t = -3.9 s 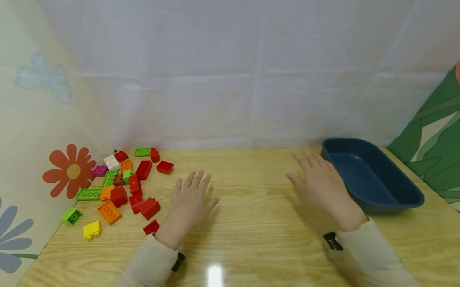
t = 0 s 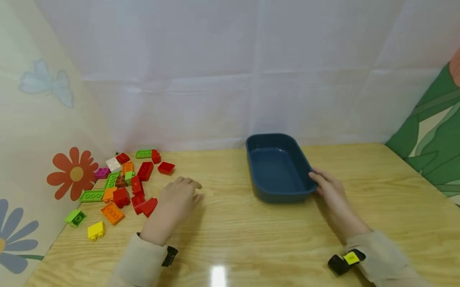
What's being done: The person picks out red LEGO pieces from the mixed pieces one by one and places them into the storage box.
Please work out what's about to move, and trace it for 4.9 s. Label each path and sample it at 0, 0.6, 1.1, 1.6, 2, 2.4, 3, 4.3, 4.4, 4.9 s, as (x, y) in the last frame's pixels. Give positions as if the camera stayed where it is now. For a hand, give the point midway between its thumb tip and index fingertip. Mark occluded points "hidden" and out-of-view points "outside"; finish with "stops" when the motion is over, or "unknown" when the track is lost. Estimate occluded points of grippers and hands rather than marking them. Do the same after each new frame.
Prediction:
flat red LEGO piece: (157, 232) (157, 232) (157, 232) (159, 237) (166, 229) (182, 218) (221, 197) (260, 176) (262, 180) (272, 194)
left hand: (212, 193) (185, 208) (176, 226) (171, 232) (177, 225) (192, 215) (228, 194) (266, 171) (268, 175) (279, 184)

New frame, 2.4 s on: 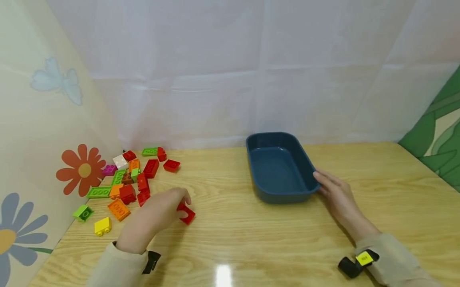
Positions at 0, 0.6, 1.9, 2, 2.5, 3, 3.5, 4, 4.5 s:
flat red LEGO piece: (186, 214) (223, 191) (264, 170) (267, 173) (277, 188) (275, 192) (265, 189) stops
left hand: (196, 212) (232, 191) (272, 169) (274, 173) (285, 182) (285, 186) (284, 180) (263, 186) (235, 202)

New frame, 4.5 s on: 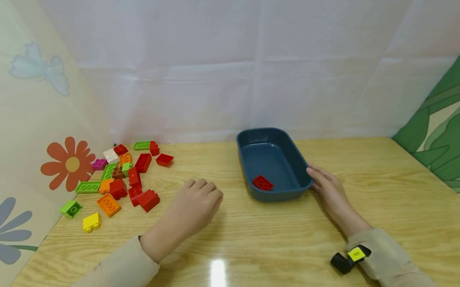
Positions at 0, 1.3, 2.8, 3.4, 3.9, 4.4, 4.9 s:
dark blue storage box: (274, 164) (260, 166) stops
red LEGO brick: (149, 200) (153, 198) (151, 200) (158, 188) (170, 173) (192, 162) (216, 161)
left hand: (229, 198) (167, 205) (166, 203) (170, 191) (182, 174) (203, 163) (227, 161)
right hand: (315, 166) (304, 169) (300, 172) stops

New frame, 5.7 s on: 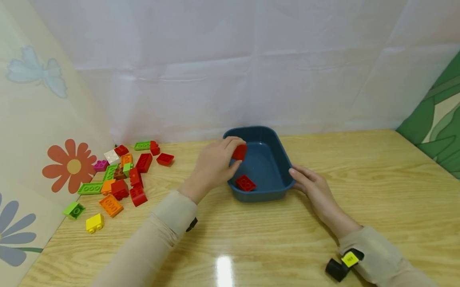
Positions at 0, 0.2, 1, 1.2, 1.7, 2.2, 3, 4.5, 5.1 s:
red LEGO brick: (239, 151) (244, 151) (248, 160) (248, 164) stops
left hand: (253, 152) (258, 151) (261, 162) (262, 165) (264, 165) (264, 164) (249, 161) (178, 191) (155, 192)

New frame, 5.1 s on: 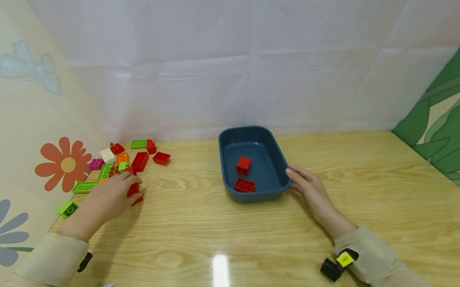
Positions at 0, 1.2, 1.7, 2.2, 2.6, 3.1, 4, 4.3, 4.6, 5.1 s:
curved red LEGO brick: (134, 194) (141, 195) (144, 196) (150, 190) (164, 180) (190, 173) (212, 160) (222, 159) (230, 158) (248, 164)
left hand: (151, 191) (152, 198) (153, 199) (159, 192) (174, 181) (200, 174) (223, 161) (233, 160) (242, 159) (259, 165)

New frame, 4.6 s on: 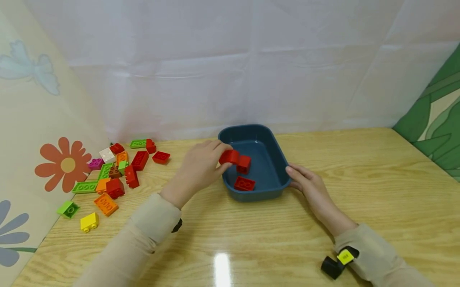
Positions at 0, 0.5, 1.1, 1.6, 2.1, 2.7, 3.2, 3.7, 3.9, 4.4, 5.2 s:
curved red LEGO brick: (229, 157) (247, 163) (260, 171) (264, 175) stops
left hand: (241, 158) (258, 164) (271, 171) (275, 176) (276, 180) (280, 173) (279, 161) (250, 144) (235, 142) (211, 143) (179, 149)

